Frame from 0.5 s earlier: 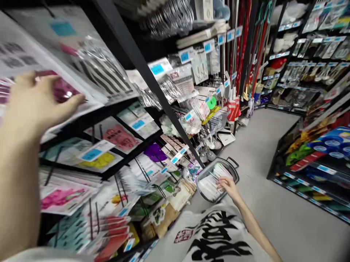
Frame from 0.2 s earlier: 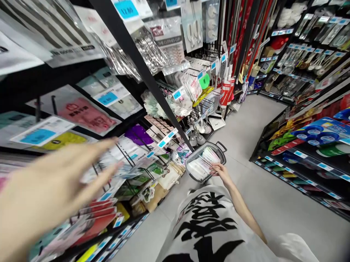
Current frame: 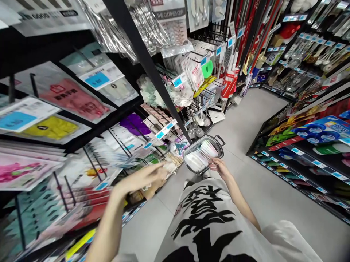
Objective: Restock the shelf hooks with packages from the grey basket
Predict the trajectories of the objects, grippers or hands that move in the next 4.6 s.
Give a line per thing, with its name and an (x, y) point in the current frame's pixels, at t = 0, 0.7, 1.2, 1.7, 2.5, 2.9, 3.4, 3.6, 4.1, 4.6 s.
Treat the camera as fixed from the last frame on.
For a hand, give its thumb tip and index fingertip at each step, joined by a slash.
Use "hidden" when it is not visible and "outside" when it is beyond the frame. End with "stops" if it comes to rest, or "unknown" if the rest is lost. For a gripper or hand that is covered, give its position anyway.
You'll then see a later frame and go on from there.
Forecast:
white moth-repellent packet with red print: hidden hidden hidden hidden (200, 155) (199, 155) (202, 153) (198, 157) (192, 161) (173, 167)
right hand: (213, 160)/(212, 160) (218, 161)/(218, 161) (212, 160)/(211, 160) (204, 164)/(203, 163) (206, 158)/(206, 157) (206, 159)/(205, 159) (204, 156)/(207, 156) (202, 159)/(202, 160) (200, 160)/(202, 166) (183, 164)/(192, 168)

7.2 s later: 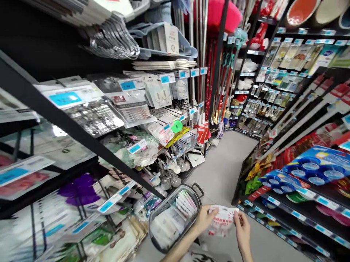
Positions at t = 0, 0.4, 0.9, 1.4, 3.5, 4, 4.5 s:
white moth-repellent packet with red print: (221, 221) (193, 192) (184, 165) (172, 137) (163, 131) stops
left hand: (219, 208)/(219, 212) (185, 178)/(188, 180) (178, 154)/(177, 156) (168, 127)/(166, 128) (193, 212)/(194, 211) unknown
right hand: (234, 212)/(233, 215) (196, 178)/(196, 178) (180, 153)/(182, 155) (171, 125)/(171, 127) (194, 178)/(193, 177) (186, 200)/(185, 200) (179, 216)/(178, 213)

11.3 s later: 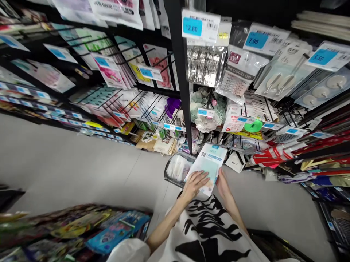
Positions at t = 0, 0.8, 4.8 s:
white and teal disposable glove pack: (206, 168) (188, 163) outside
left hand: (201, 184)/(210, 178) (162, 204)/(169, 206) outside
right hand: (219, 168)/(215, 165) (192, 167)/(196, 164) unknown

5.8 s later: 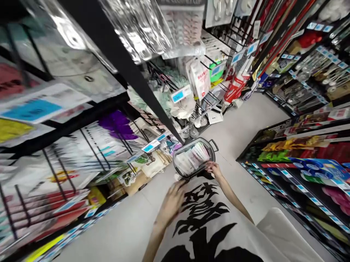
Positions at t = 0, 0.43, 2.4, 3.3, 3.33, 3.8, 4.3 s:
white moth-repellent packet with red print: hidden hidden (204, 161) (225, 149) stops
left hand: (184, 194)/(191, 186) (188, 187)/(190, 184) (213, 162)/(211, 162) (223, 166)/(216, 152) (223, 166)/(216, 152) (222, 169)/(209, 149) (222, 167)/(208, 146)
right hand: (209, 164)/(208, 164) (217, 163)/(216, 163) (213, 162)/(212, 163) (237, 158)/(231, 166) (236, 159)/(230, 167) (226, 170)/(227, 170) (227, 167)/(227, 171)

